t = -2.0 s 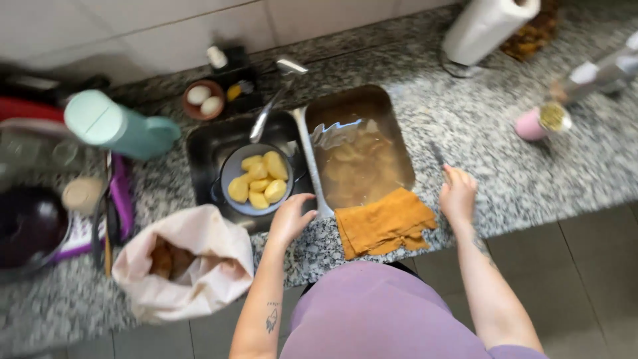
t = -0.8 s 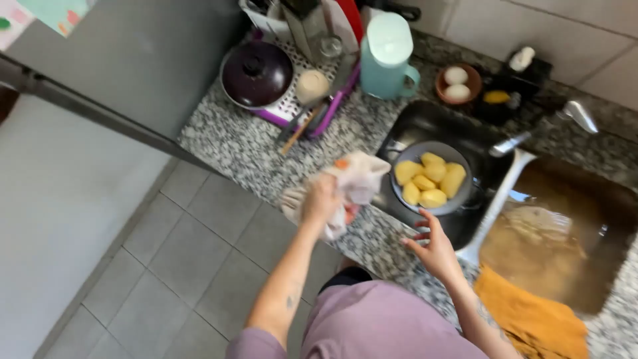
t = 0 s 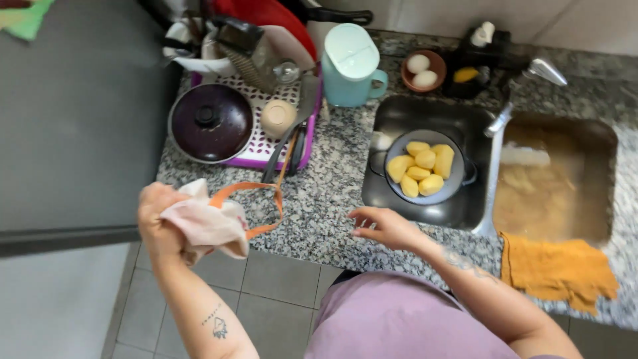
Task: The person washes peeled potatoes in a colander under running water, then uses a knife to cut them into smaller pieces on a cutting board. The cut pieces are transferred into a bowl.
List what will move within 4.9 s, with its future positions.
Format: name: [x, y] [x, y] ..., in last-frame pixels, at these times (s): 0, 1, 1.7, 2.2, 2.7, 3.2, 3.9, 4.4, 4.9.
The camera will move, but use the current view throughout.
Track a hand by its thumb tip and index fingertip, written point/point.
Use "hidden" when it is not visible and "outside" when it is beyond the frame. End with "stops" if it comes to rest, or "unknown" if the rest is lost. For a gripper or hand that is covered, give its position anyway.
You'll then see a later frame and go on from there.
cream cloth bag with orange handles: [207, 221] [230, 173] stops
white oval cutting board: hidden hidden hidden hidden outside [296, 33] [313, 142] [336, 194] [349, 198]
left hand: [177, 193]/[190, 204] [296, 159]/[292, 145] outside/[298, 8] unknown
right hand: [352, 234]/[348, 216] [543, 256]/[555, 245] [566, 257]/[569, 253] [511, 195]/[508, 197] [513, 185]/[511, 190] [517, 194]/[514, 189] [513, 187]/[511, 184] stops

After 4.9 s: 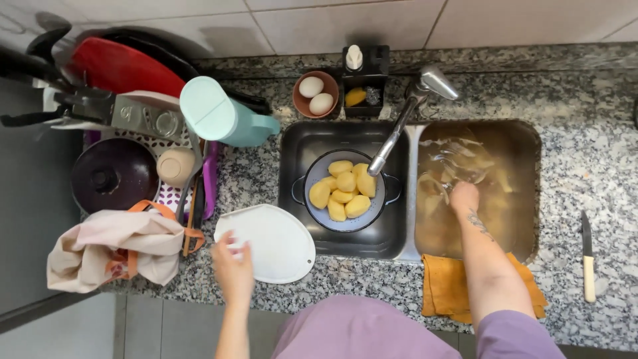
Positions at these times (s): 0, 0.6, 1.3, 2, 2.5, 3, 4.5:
small knife with cream handle: [587, 256] [587, 256] [587, 256] [587, 256] [587, 256] [587, 256] outside
blue-grey colander of peeled potatoes: [345, 191] [345, 191] [334, 183] [337, 178] [342, 183] [342, 192] [348, 193]
orange cloth: [478, 286] [478, 286] [478, 286] [478, 286] [478, 286] [478, 286] [594, 217]
left hand: [246, 244]/[233, 233] [339, 219]/[328, 218] [336, 224]/[335, 210] [336, 218]/[336, 209] [344, 214]/[342, 215] [343, 217]/[339, 219] outside
right hand: [458, 191]/[456, 193] [459, 199]/[463, 190] [370, 196]/[372, 192] [378, 159]/[380, 150] [379, 212]/[388, 196] [385, 236]/[384, 223] outside

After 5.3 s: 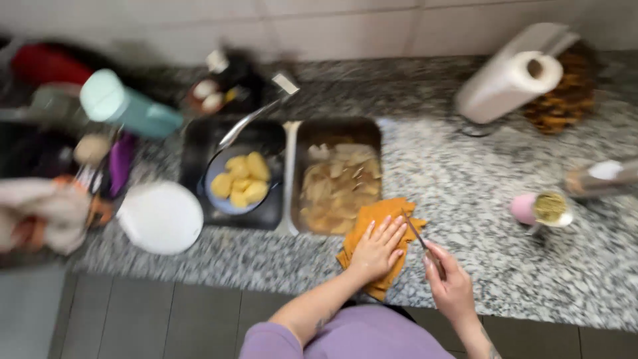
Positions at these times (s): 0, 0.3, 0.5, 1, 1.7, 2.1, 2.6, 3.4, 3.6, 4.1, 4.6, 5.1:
small knife with cream handle: [425, 245] [355, 249] [328, 237] [243, 235] [492, 251] [469, 213] [450, 181] stops
white oval cutting board: [161, 217] [161, 217] [161, 217] [161, 217] [161, 217] [161, 217] [166, 219] [371, 230] [420, 246] [429, 240] [438, 237] [428, 240]
orange cloth: [379, 242] [301, 260] [256, 254] [247, 255] [416, 275] [416, 243] [391, 215] stops
left hand: [402, 252]/[406, 225] [313, 272]/[317, 250] [261, 266]/[269, 242] [238, 267]/[231, 244] [384, 262]/[391, 253] [330, 238]/[329, 223] [141, 238]/[134, 244] [324, 242]/[327, 244] [382, 264]/[381, 270] [367, 268]/[367, 273] [248, 275]/[252, 278] [104, 194]/[87, 184]
right hand: [427, 262]/[427, 244] [362, 266]/[358, 250] [329, 255]/[329, 233] [242, 247]/[233, 235] [453, 277]/[473, 266] [449, 220]/[459, 222] [401, 215]/[412, 206] [404, 253]/[416, 242] [468, 255]/[482, 245] [402, 241]/[416, 216] [400, 241]/[416, 213] [324, 234]/[332, 225]

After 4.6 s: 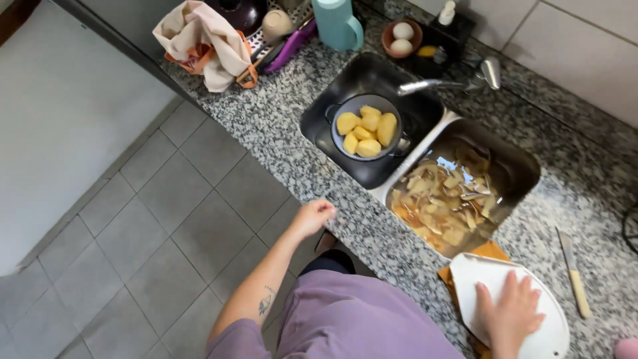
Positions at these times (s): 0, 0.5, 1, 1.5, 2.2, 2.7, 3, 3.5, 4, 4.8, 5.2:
white oval cutting board: [508, 307] [495, 301] [495, 301] [495, 301] [495, 301] [495, 301] [495, 301] [493, 301] [502, 291] stops
large black-handled chef's knife: hidden [273, 48] [216, 7] [374, 90] [463, 346] outside [551, 358] [552, 352] [574, 314] [543, 331] [533, 323]
peeled potato: [347, 123] [347, 123] [347, 123] [347, 123] [353, 117] [470, 271] [548, 326] [608, 356] [608, 356] [586, 357] [578, 345]
left hand: [334, 210]/[334, 214] [265, 65]/[259, 49] [188, 14]/[187, 6] [279, 130]/[293, 113] [344, 139]/[350, 114] [443, 278]/[478, 258] [487, 306]/[544, 309] [495, 268]/[498, 260] [492, 277]/[492, 259] [506, 317]/[510, 298] [510, 316]/[514, 298]
right hand: [480, 284]/[514, 273] [422, 227]/[435, 225] [337, 147]/[344, 139] [308, 112]/[320, 113] [403, 321]/[407, 332] outside outside outside [557, 350]/[566, 356] outside outside

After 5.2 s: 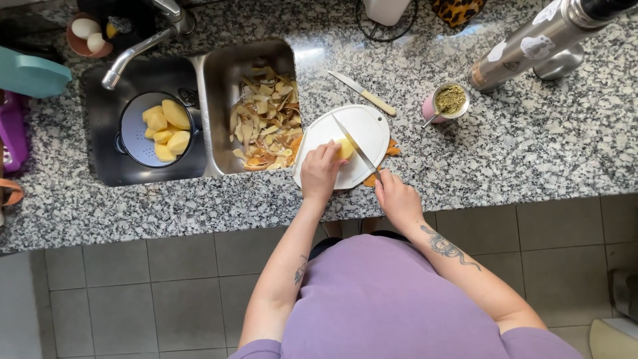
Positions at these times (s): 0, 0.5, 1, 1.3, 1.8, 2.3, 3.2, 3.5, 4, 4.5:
left hand: [348, 162]/[338, 148] [347, 165]/[336, 148] [345, 164]/[351, 148] [346, 152]/[356, 143] [343, 167]/[344, 141] [344, 167]/[342, 138] [344, 166]/[340, 144] [344, 167]/[338, 148] stops
right hand: [378, 185]/[383, 183] [360, 172]/[366, 173] [367, 174]/[371, 171] [368, 174]/[373, 172] [370, 179]/[358, 152] [371, 178]/[354, 146] [367, 168]/[369, 155] [375, 167]/[372, 159] [372, 180]/[375, 177] [358, 169]/[363, 172]

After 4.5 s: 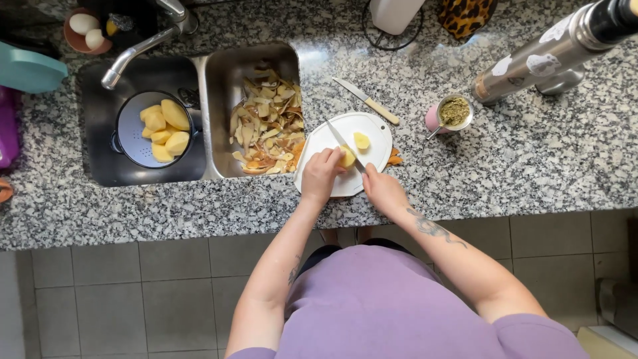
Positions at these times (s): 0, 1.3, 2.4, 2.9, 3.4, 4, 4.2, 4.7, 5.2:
left hand: [345, 171]/[342, 156] [343, 172]/[356, 153] [343, 171]/[336, 152] [345, 171]/[336, 154] [344, 169]/[350, 149] [347, 169]/[355, 144] [345, 167]/[344, 146] stops
right hand: [361, 176]/[366, 179] [369, 176]/[373, 175] [370, 184]/[375, 186] [353, 172]/[359, 175] [356, 167]/[360, 166] [362, 170]/[365, 168] [370, 173]/[375, 177] [369, 179]/[374, 180] [355, 171]/[361, 173]

